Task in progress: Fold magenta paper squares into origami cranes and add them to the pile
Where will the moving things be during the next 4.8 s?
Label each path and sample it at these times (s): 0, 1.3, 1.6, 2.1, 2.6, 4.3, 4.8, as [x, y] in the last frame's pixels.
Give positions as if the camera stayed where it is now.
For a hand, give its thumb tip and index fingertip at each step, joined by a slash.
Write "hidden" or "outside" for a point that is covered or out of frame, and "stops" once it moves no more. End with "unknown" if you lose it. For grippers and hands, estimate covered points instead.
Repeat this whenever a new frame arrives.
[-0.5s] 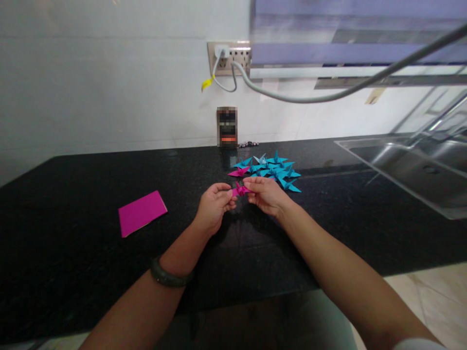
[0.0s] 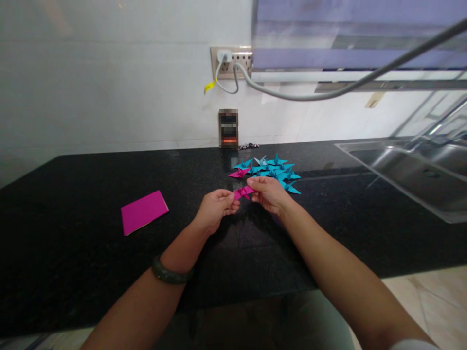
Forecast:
magenta origami crane: [244, 193] [243, 180] stops
magenta paper square: [144, 212] [144, 212] [144, 212] [149, 209] [148, 210] hidden [215, 173]
left hand: [235, 195]/[234, 197] [238, 180]/[235, 181] [222, 177]/[217, 180] [162, 221]/[155, 207] [162, 216]/[153, 214] unknown
right hand: [246, 182]/[248, 182] [275, 164]/[272, 164] [274, 165]/[271, 165] [270, 167]/[268, 166] [270, 167]/[267, 167] [269, 167]/[266, 168] [249, 172]/[237, 190]

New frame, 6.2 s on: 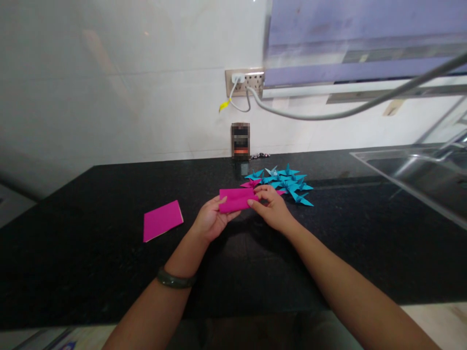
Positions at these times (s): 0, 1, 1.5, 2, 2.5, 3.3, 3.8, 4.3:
magenta paper square: [238, 199] [240, 206] [241, 207] [242, 207] [240, 205] [242, 207] [243, 208] [243, 216]
left hand: [229, 197]/[235, 191] [239, 205]/[237, 201] [240, 206]/[238, 199] [240, 205]/[239, 198] [237, 203]/[237, 197] [239, 204]/[239, 198] [241, 205]/[240, 199] [241, 209]/[242, 212]

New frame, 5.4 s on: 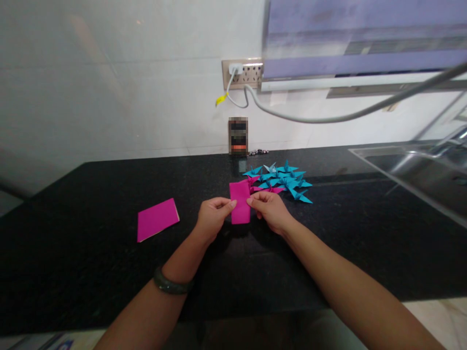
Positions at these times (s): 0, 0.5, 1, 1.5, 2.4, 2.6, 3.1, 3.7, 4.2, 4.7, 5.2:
magenta paper square: [240, 202] [243, 217] [243, 221] [242, 219] [241, 209] [241, 199] [233, 206] [236, 203] [237, 204] stops
left hand: [239, 203]/[237, 205] [242, 208]/[237, 200] [236, 212]/[239, 215] [240, 212]/[242, 215] [222, 193]/[224, 197] [227, 191]/[233, 194] [233, 198]/[235, 199] [236, 198]/[239, 197] [238, 201]/[237, 197] stops
right hand: [246, 200]/[250, 204] [248, 208]/[247, 212] [247, 212]/[245, 215] [245, 212]/[244, 216] [248, 201]/[248, 208] [248, 196]/[247, 202] [247, 209]/[240, 202] [242, 203]/[248, 212] [241, 204]/[246, 207] [243, 202]/[247, 208] [244, 199]/[246, 200]

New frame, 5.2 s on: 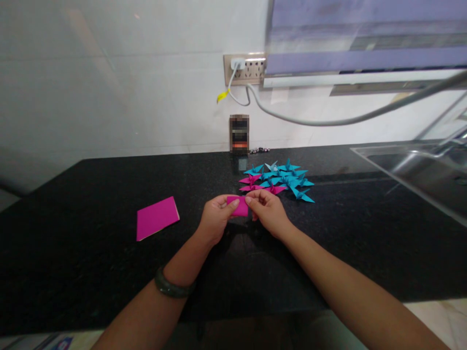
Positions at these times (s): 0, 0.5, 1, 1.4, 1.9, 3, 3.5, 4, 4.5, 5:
magenta paper square: [239, 206] [244, 216] [245, 218] [245, 216] [244, 216] [242, 214] [240, 205] [252, 209] [248, 218] [250, 217]
left hand: [241, 201]/[240, 199] [243, 208]/[245, 208] [243, 211]/[248, 212] [243, 209]/[247, 209] [241, 209]/[245, 211] [238, 206]/[242, 209] [234, 201]/[237, 203] [249, 213]/[247, 215] [242, 208]/[244, 212] [244, 210]/[246, 214]
right hand: [246, 198]/[247, 199] [249, 206]/[249, 211] [248, 206]/[248, 211] [247, 204]/[248, 209] [247, 205]/[248, 209] [244, 208]/[247, 214] [249, 202]/[250, 205] [253, 195]/[255, 200] [244, 203]/[247, 207] [247, 202]/[251, 210]

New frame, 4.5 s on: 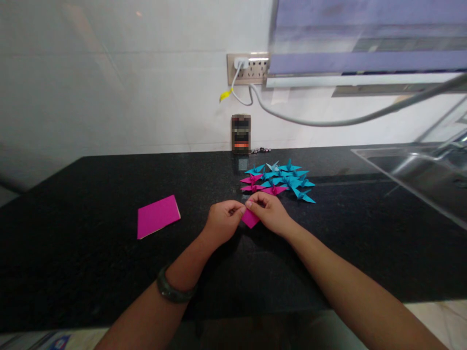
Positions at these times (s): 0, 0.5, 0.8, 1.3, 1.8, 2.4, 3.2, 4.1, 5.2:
magenta paper square: [250, 218] [252, 217] [249, 219] [243, 203] [239, 201] [250, 209] [243, 218] [236, 217] [237, 216]
left hand: [244, 208]/[246, 212] [246, 210]/[248, 214] [244, 208]/[246, 212] [236, 198]/[236, 201] [235, 197]/[234, 200] [245, 202]/[247, 204] [242, 211]/[245, 210] [240, 206]/[243, 206] [243, 205]/[243, 208]
right hand: [247, 203]/[250, 207] [249, 202]/[253, 210] [248, 203]/[250, 210] [253, 196]/[255, 199] [255, 192]/[256, 199] [251, 198]/[254, 207] [247, 208]/[243, 206] [252, 213]/[237, 208] [246, 209]/[244, 210]

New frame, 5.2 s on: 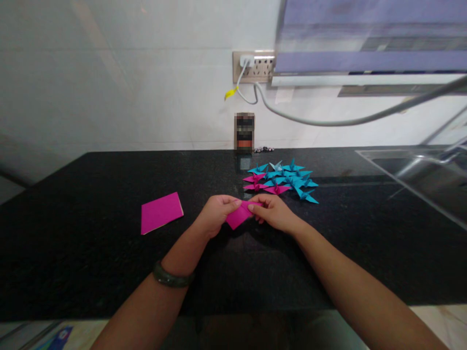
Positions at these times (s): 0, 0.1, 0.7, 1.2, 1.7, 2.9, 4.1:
right hand: [248, 207]/[246, 208] [247, 208]/[246, 210] [248, 207]/[249, 213] [249, 207]/[244, 211] [249, 207]/[245, 214] [249, 208]/[248, 217] [250, 204]/[252, 207]

